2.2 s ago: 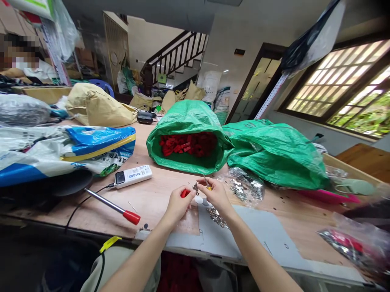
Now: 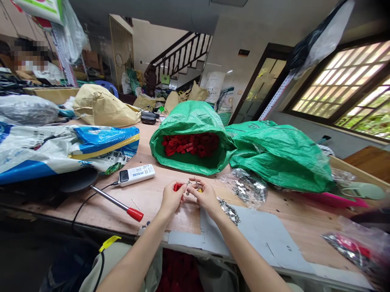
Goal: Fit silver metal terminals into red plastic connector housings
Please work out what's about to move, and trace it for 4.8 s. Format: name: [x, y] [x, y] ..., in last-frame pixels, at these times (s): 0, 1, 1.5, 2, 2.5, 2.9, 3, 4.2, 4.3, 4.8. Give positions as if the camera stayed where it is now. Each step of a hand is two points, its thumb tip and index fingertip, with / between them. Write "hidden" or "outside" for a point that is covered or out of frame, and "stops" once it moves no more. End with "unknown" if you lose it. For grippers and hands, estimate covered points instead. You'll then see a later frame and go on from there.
red plastic connector housing: [179, 187] [186, 191] [202, 195] [211, 206] [212, 208] [217, 215] [219, 217] [210, 229] [210, 229] [207, 227]
small yellow-handled screwdriver: [199, 189] [209, 187] [227, 199] [228, 208] [224, 206] [229, 213] [229, 215] [219, 216] [218, 215] [232, 219]
silver metal terminal: [188, 186] [201, 192] [211, 197] hidden hidden hidden hidden hidden hidden hidden
left hand: [189, 183]/[186, 186] [186, 178]/[185, 179] [205, 201]/[198, 184] [210, 214]/[212, 202] [209, 215]/[212, 206] [215, 222]/[220, 216] [216, 223]/[222, 218] [213, 236]/[219, 225] [212, 237]/[219, 227] [213, 238]/[211, 219]
right hand: [188, 186]/[189, 179] [201, 187]/[200, 192] [214, 193]/[216, 203] [215, 199]/[217, 210] [217, 203]/[216, 211] [219, 210]/[219, 221] [219, 212]/[218, 222] [216, 214]/[214, 217] [215, 215]/[213, 217] [221, 217]/[218, 220]

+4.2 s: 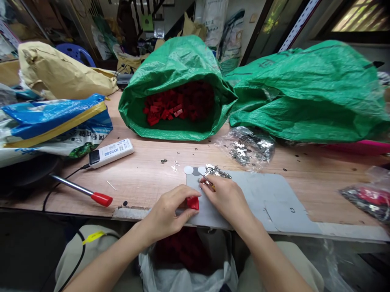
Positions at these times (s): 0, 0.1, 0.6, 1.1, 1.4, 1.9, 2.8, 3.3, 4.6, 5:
small yellow-handled screwdriver: [209, 185] [208, 184] [223, 187] [214, 195] [211, 194] [211, 195] [218, 199] [218, 210] stops
left hand: [195, 210]/[202, 198] [195, 210]/[203, 200] [197, 211]/[195, 191] [197, 209]/[191, 195] [193, 209]/[196, 201] [196, 209]/[196, 197] [199, 211]/[202, 196] stops
right hand: [205, 183]/[204, 185] [205, 183]/[203, 186] [208, 187]/[206, 190] [200, 198]/[203, 194] [198, 197]/[201, 193] [199, 197]/[199, 191] [212, 198]/[205, 201] [213, 207]/[206, 211] stops

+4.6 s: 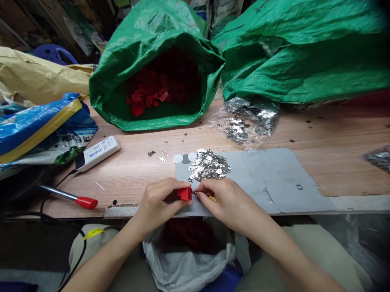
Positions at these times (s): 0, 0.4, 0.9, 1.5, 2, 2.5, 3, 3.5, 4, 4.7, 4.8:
red plastic connector housing: [185, 195] [184, 194] [184, 194] [184, 195] [179, 187] [169, 176] [194, 226] hidden hidden hidden hidden
red plastic connector housing: hidden hidden hidden hidden hidden hidden hidden hidden [132, 113] [127, 149] [127, 149]
small yellow-handled screwdriver: [207, 196] [208, 196] [206, 197] [200, 192] [201, 190] [186, 183] [217, 145] [156, 119] [135, 110] [165, 145] [165, 144]
left hand: [190, 201]/[191, 187] [190, 200]/[190, 186] [189, 200]/[190, 188] [189, 200]/[190, 188] [186, 192]/[178, 178] [163, 160]/[174, 174] [207, 239]/[198, 233] unknown
right hand: [201, 192]/[198, 199] [201, 194]/[198, 202] [200, 194]/[197, 201] [199, 194]/[199, 202] [198, 188]/[196, 191] [183, 187]/[170, 173] [207, 149]/[208, 140] [150, 122]/[152, 121] [126, 115]/[137, 121] [162, 150]/[164, 153] [162, 150]/[163, 153]

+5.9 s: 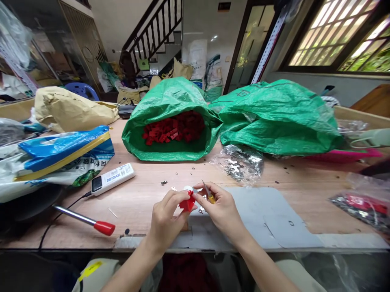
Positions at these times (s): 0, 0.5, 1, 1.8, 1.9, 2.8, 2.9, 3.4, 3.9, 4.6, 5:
red plastic connector housing: [188, 203] [187, 205] [186, 206] [196, 210] [188, 198] [188, 214] [188, 215] [190, 212] [193, 208] [200, 217] [201, 224]
small yellow-handled screwdriver: [209, 195] [205, 196] [206, 199] [211, 201] [215, 195] [211, 210] [213, 210] [213, 202] [215, 201] [228, 211] [227, 230]
left hand: [190, 203]/[190, 196] [192, 208]/[190, 201] [191, 207]/[188, 203] [203, 217]/[191, 208] [195, 204]/[182, 194] [196, 221]/[191, 208] [195, 222]/[189, 209] [197, 217]/[189, 206] [202, 211]/[194, 202] [204, 224]/[205, 208] [204, 231]/[208, 217]
right hand: [193, 193]/[193, 188] [190, 195]/[191, 195] [191, 197]/[200, 207] [202, 200]/[203, 207] [204, 194]/[204, 203] [207, 209]/[207, 217] [208, 210]/[210, 217] [197, 196]/[200, 204] [198, 197]/[204, 206] [216, 209]/[216, 212] [218, 229]/[211, 227]

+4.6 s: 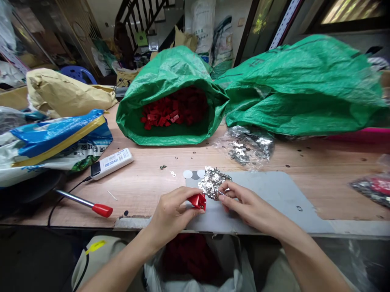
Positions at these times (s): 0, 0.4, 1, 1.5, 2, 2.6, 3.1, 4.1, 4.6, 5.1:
red plastic connector housing: [197, 201] [199, 208] [199, 208] [200, 209] [199, 210] [200, 209] [198, 205] [191, 193] hidden hidden
small yellow-handled screwdriver: [229, 195] [227, 214] [223, 216] [221, 216] [221, 214] [209, 210] [225, 213] [218, 184] hidden hidden
left hand: [202, 208]/[204, 192] [202, 215]/[207, 201] [201, 214]/[208, 202] [202, 215]/[206, 203] [202, 214]/[207, 203] [202, 215]/[208, 204] [202, 212]/[199, 194] [183, 181]/[184, 195] unknown
right hand: [216, 193]/[216, 197] [218, 213]/[211, 211] [217, 212]/[215, 220] [216, 214]/[216, 221] [214, 213]/[212, 218] [213, 212]/[212, 218] [216, 211]/[213, 216] [214, 179]/[210, 170] unknown

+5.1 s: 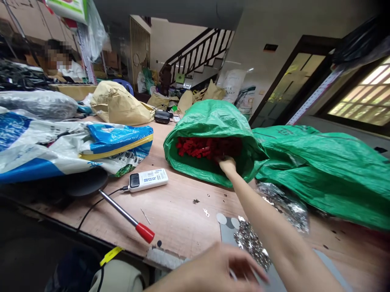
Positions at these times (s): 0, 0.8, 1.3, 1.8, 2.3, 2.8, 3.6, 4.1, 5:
red plastic connector housing: hidden [200, 198] [221, 227] [238, 246] [238, 248] [243, 256] [231, 251] [228, 250] [233, 261]
small yellow-handled screwdriver: hidden [214, 213] [248, 231] [264, 248] [259, 249] [259, 247] [255, 257] [253, 251] [253, 253]
left hand: outside/[268, 283] [208, 204]/[199, 193] [222, 231]/[227, 223] [234, 249]/[245, 242] [231, 248]/[245, 242] [244, 260]/[246, 247] [235, 262]/[234, 248] [231, 259]/[231, 246] [228, 265]/[238, 255]
right hand: [214, 155]/[216, 158] [212, 218]/[208, 221] [233, 227]/[229, 226] [244, 246]/[247, 244] [242, 242]/[245, 253] [256, 254]/[251, 259] [246, 252]/[243, 258] [244, 250]/[245, 256] [242, 258]/[240, 250]

